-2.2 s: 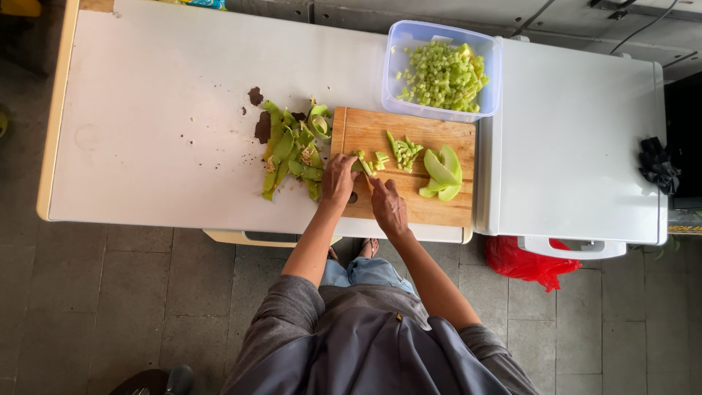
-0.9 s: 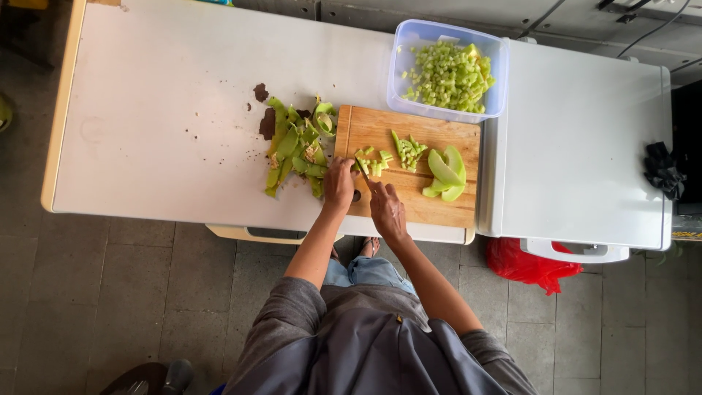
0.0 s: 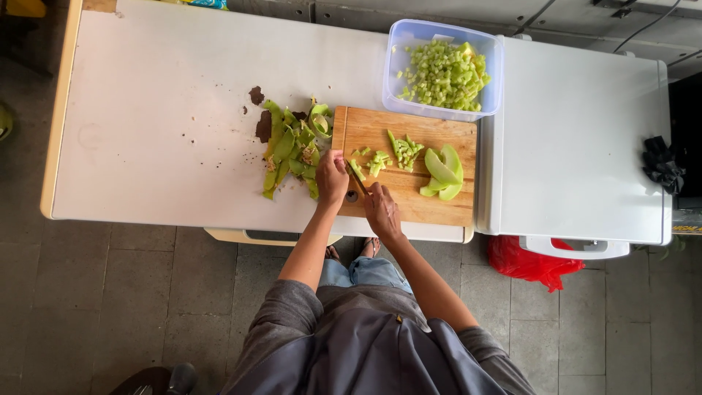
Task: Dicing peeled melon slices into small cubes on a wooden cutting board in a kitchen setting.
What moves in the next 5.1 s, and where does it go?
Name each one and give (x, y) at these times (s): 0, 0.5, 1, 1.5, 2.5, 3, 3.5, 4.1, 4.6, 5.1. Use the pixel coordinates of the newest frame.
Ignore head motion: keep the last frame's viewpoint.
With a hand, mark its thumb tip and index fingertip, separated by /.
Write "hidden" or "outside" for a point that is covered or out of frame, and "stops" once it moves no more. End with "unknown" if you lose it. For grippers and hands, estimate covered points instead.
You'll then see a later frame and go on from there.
kitchen knife: (360, 183) (405, 178) (428, 193) (436, 180) (441, 170) (390, 166) (386, 170) (372, 166) (371, 166) (377, 187)
bunch of cut melon strips: (366, 165) (398, 157) hidden hidden hidden hidden hidden hidden hidden hidden
peeled melon slice: (438, 169) (438, 169) (438, 169) (438, 169) (429, 161) (362, 143) (364, 161) stops
left hand: (340, 160)/(341, 152) (401, 168)/(387, 153) (402, 154)/(393, 146) (403, 162)/(402, 157) (432, 164)/(421, 157) (359, 146)/(354, 142) (367, 176)/(362, 149) (371, 183)/(361, 146) stops
right hand: (365, 197)/(365, 192) (404, 188)/(408, 183) (427, 200)/(426, 193) (434, 193)/(438, 185) (426, 173)/(436, 172) (392, 180)/(392, 173) (390, 185)/(389, 170) (378, 186)/(374, 160) (378, 187)/(373, 161) (386, 211)/(381, 186)

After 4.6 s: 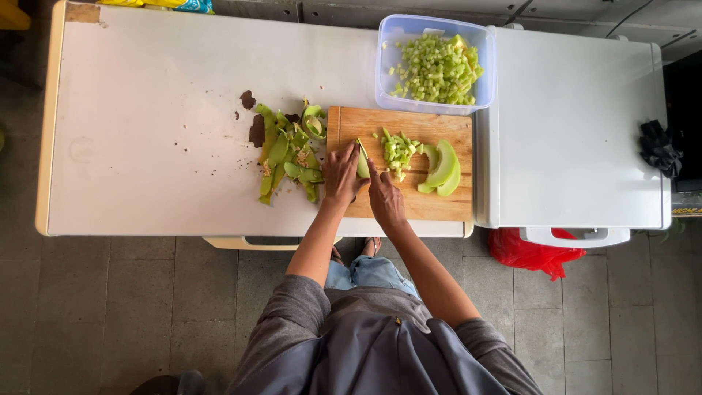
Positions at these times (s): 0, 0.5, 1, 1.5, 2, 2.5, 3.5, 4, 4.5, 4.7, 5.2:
kitchen knife: (369, 166) (375, 187) (371, 173) (371, 178) (367, 175) (363, 172) (362, 175) (386, 175) (393, 168) stops
left hand: (368, 182)/(357, 145) (369, 181)/(356, 145) (366, 177)/(356, 147) (364, 177)/(355, 147) (358, 167)/(352, 152) (357, 166)/(351, 150) (354, 165)/(352, 158) (377, 174)/(349, 142) (370, 174)/(354, 141) (365, 173)/(360, 144) (370, 166)/(370, 150)
right hand: (376, 186)/(370, 160) (385, 210)/(379, 185) (375, 189)/(369, 163) (377, 200)/(372, 174) (374, 194)/(369, 168) (369, 191)/(363, 164) (369, 196)/(363, 168) (393, 193)/(388, 170) (398, 187)/(394, 163) stops

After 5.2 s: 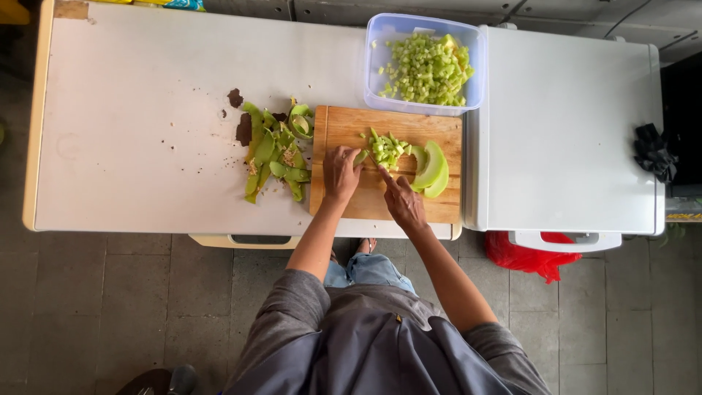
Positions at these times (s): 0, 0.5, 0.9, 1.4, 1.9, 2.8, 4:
kitchen knife: (381, 170) (380, 168) (378, 171) (372, 170) (370, 172) (361, 172) (345, 174)
left hand: (359, 167)/(359, 152) (358, 166)/(356, 153) (359, 167)/(356, 154) (358, 168)/(353, 156) (356, 170)/(349, 156) (350, 172)/(343, 160) (343, 176)/(335, 165)
right hand: (389, 188)/(379, 167) (392, 187)/(380, 167) (387, 188)/(374, 167) (383, 187)/(371, 168) (382, 190)/(369, 170) (373, 192)/(361, 169) (356, 193)/(345, 170)

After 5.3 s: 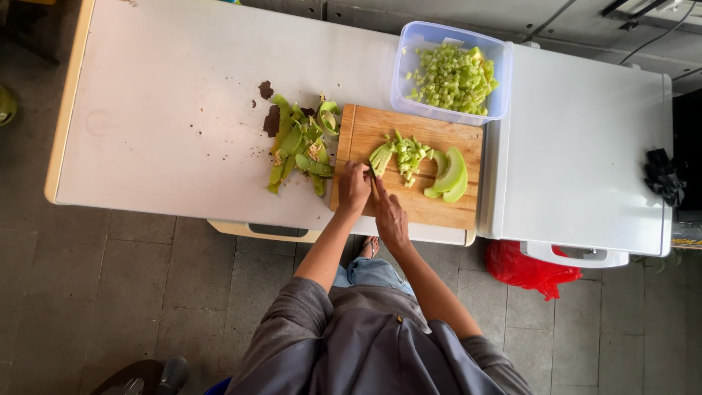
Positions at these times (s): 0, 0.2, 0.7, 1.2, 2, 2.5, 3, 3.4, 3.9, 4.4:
kitchen knife: (375, 181) (401, 178) (400, 179) (422, 173) (457, 162) (466, 158) (430, 159) (396, 181) (385, 192) (401, 193)
peeled melon slice: (381, 158) (385, 154) (396, 158) hidden hidden hidden hidden hidden hidden hidden
peeled melon slice: (453, 172) (453, 172) (453, 172) (453, 172) (446, 169) (444, 169) (393, 169) (360, 162) (362, 157) (363, 154)
left hand: (368, 177)/(368, 170) (388, 178)/(389, 173) (379, 162)/(386, 157) (409, 162)/(407, 159) (392, 154)/(395, 141) (419, 166)/(413, 159) (386, 170)/(379, 161) (356, 147)/(349, 142) (372, 178)/(352, 140) (375, 177)/(376, 168)
right hand: (381, 203)/(378, 178) (403, 203)/(404, 177) (404, 199)/(400, 177) (420, 193)/(424, 175) (437, 174)/(458, 169) (445, 160)/(455, 160) (411, 160)/(417, 162) (400, 201)/(397, 179) (394, 216)/(386, 193) (408, 215)/(401, 195)

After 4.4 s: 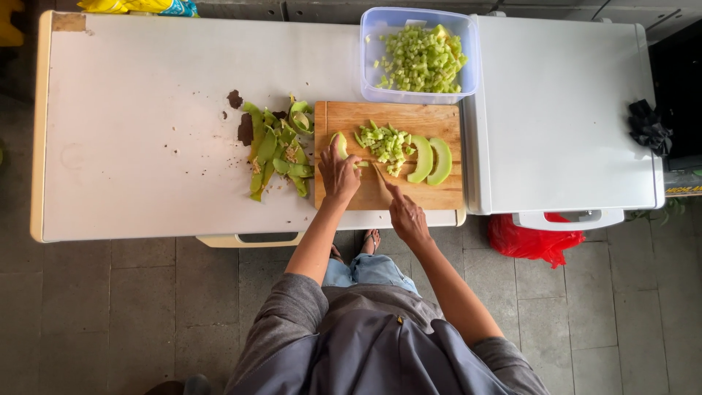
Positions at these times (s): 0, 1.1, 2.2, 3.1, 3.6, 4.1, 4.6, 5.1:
kitchen knife: (385, 183) (379, 173) (363, 157) (362, 149) (364, 148) (365, 158) (361, 157) (348, 156)
peeled melon slice: (342, 150) (344, 156) (350, 159) (352, 162) (350, 162) (351, 163) (346, 157) (344, 156)
left hand: (358, 171)/(358, 162) (345, 157)/(336, 136) (340, 144)/(342, 128) (349, 138)/(348, 137) (345, 141)/(345, 139) (343, 142)/(344, 144) (350, 166)/(335, 137) (353, 168)/(333, 139)
right hand: (395, 204)/(385, 186) (385, 193)/(377, 171) (370, 175)/(361, 156) (370, 170)/(361, 151) (373, 168)/(363, 148) (367, 168)/(358, 152) (365, 171)/(354, 153) (358, 173)/(347, 150)

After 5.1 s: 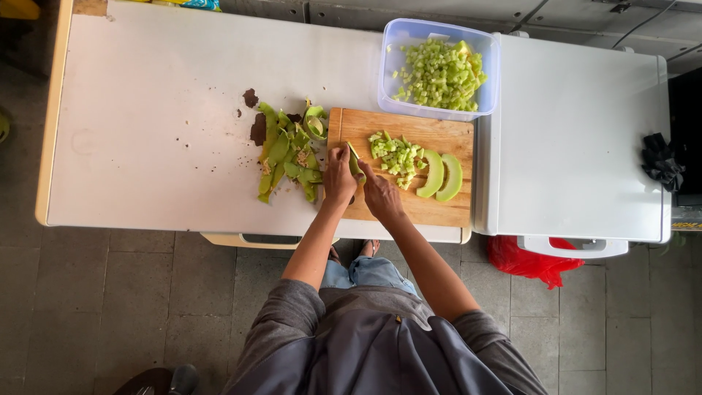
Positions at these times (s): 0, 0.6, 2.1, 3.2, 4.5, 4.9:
kitchen knife: (360, 165) (371, 184) (363, 176) (363, 178) (372, 177) (390, 172)
left hand: (363, 176)/(346, 145) (363, 173)/(346, 146) (356, 169)/(346, 150) (354, 168)/(345, 157) (351, 164)/(345, 159) (374, 172)/(346, 141)
right hand: (369, 183)/(360, 159) (383, 210)/(375, 189) (369, 192)/(359, 172) (374, 207)/(365, 181) (379, 200)/(372, 174) (397, 195)/(388, 175)

